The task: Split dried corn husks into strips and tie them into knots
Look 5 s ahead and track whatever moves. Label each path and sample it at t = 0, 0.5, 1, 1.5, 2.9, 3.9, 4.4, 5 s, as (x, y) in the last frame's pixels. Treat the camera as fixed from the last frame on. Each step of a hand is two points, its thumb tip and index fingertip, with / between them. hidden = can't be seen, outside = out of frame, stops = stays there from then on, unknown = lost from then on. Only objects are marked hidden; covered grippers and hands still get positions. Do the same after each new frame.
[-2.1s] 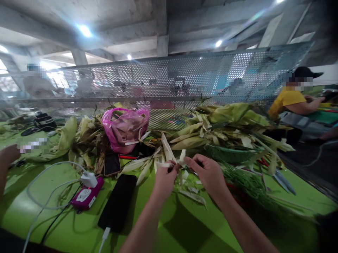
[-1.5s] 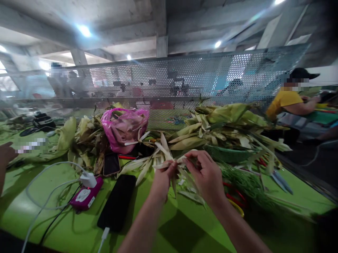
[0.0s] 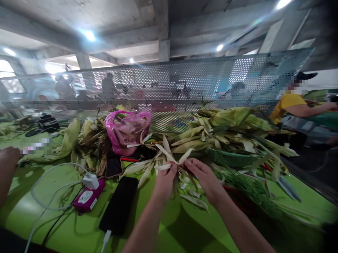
knotted pale corn husk strips: (177, 164) (171, 163) (174, 168) (177, 166) (175, 164) (181, 167) (182, 167) (180, 171)
left hand: (180, 163)/(181, 168) (169, 158)/(171, 163) unknown
right hand: (184, 162)/(183, 167) (176, 170)/(180, 173) (178, 172)/(175, 172) (182, 169)/(180, 165) (180, 166)/(180, 166) (183, 165)/(188, 163) (191, 160)/(187, 157) (186, 168)/(184, 169)

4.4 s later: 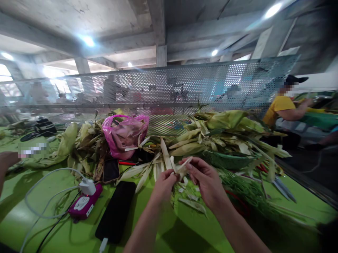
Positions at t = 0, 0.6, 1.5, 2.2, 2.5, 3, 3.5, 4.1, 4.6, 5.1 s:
knotted pale corn husk strips: (179, 170) (177, 174) (175, 175) (168, 167) (168, 166) (167, 170) (170, 167) (172, 170) (182, 175) (180, 174)
left hand: (180, 174)/(182, 178) (181, 175)/(176, 182) (179, 182)/(176, 184) (167, 164)/(169, 164) (170, 164)/(172, 167) (163, 160)/(166, 168) (169, 162)/(173, 169) (170, 163)/(173, 171) (182, 173)/(184, 181) unknown
right hand: (187, 163)/(184, 161) (183, 171)/(181, 173) (182, 177)/(175, 177) (172, 177)/(170, 176) (171, 177)/(171, 178) (173, 191)/(175, 194) (175, 169)/(177, 173) (179, 166)/(180, 169) (185, 163)/(188, 169) (180, 169)/(181, 171)

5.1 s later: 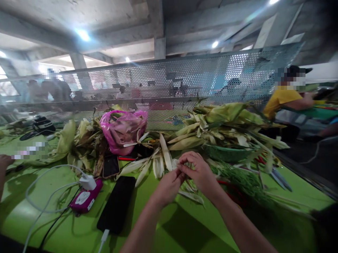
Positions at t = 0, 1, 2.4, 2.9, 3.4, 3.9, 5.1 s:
knotted pale corn husk strips: (178, 167) (182, 164) (166, 162) (167, 163) (173, 162) (180, 166) (183, 168)
right hand: (179, 163)/(179, 164) (183, 157)/(186, 163) (171, 168)/(175, 173) (172, 170)/(173, 174) (179, 161)/(177, 160) (182, 159)/(184, 161) (183, 159)/(182, 154)

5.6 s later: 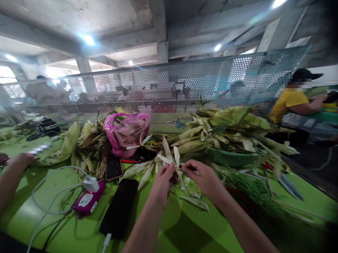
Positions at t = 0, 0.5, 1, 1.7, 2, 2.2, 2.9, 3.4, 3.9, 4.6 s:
knotted pale corn husk strips: (176, 167) (176, 168) (175, 164) (176, 166) (178, 167) (179, 168) stops
left hand: (174, 163)/(177, 171) (175, 165)/(175, 170) (177, 165)/(176, 163) (178, 165)/(175, 168) (182, 168)/(178, 171) (185, 170)/(181, 172) (190, 176)/(188, 178) (188, 173)/(186, 172) (187, 171)/(186, 176) (191, 180)/(192, 184)
right hand: (182, 167)/(183, 173) (183, 166)/(183, 169) (178, 167)/(174, 167) (181, 166)/(178, 170) (182, 166)/(180, 170) (184, 165)/(182, 169) (183, 166)/(185, 168) (182, 169)/(181, 167) (179, 171)/(177, 171) (179, 173)/(177, 177)

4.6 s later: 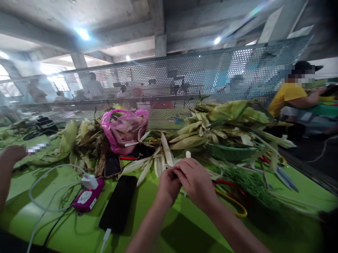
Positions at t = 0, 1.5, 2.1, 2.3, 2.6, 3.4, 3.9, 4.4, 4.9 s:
knotted pale corn husk strips: (178, 165) (181, 163) (178, 164) (178, 164) (170, 163) (174, 164) (171, 162) (171, 161) (175, 162)
left hand: (189, 175)/(190, 179) (183, 165)/(184, 172) (179, 163)/(178, 169) (181, 164)/(178, 170) (172, 159)/(172, 164) (177, 163)/(177, 165) (173, 160)/(174, 163) (177, 161)/(177, 161) (182, 163)/(179, 164)
right hand: (177, 169)/(175, 172) (183, 159)/(184, 163) (181, 160)/(183, 163) (182, 159)/(182, 160) (174, 168)/(179, 174) (181, 167)/(179, 167) (181, 169)/(175, 164) (178, 165)/(179, 168) (180, 159)/(181, 166)

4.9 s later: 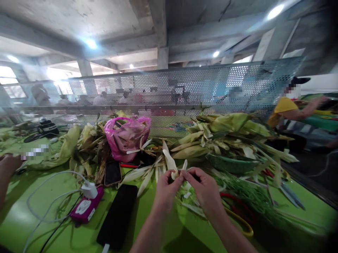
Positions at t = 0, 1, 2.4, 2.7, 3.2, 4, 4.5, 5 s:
knotted pale corn husk strips: (177, 173) (177, 175) (177, 180) (178, 182) stops
left hand: (185, 174)/(182, 175) (185, 179)/(183, 179) (187, 182)/(183, 186) (186, 185)/(181, 190) (186, 188)/(183, 192) (189, 191)/(186, 192) stops
right hand: (183, 170)/(184, 177) (182, 176)/(178, 176) (183, 179)/(179, 179) (183, 180)/(183, 181) (185, 181)/(182, 183) (185, 183)/(181, 185) (185, 186)/(176, 186) (187, 184)/(177, 187)

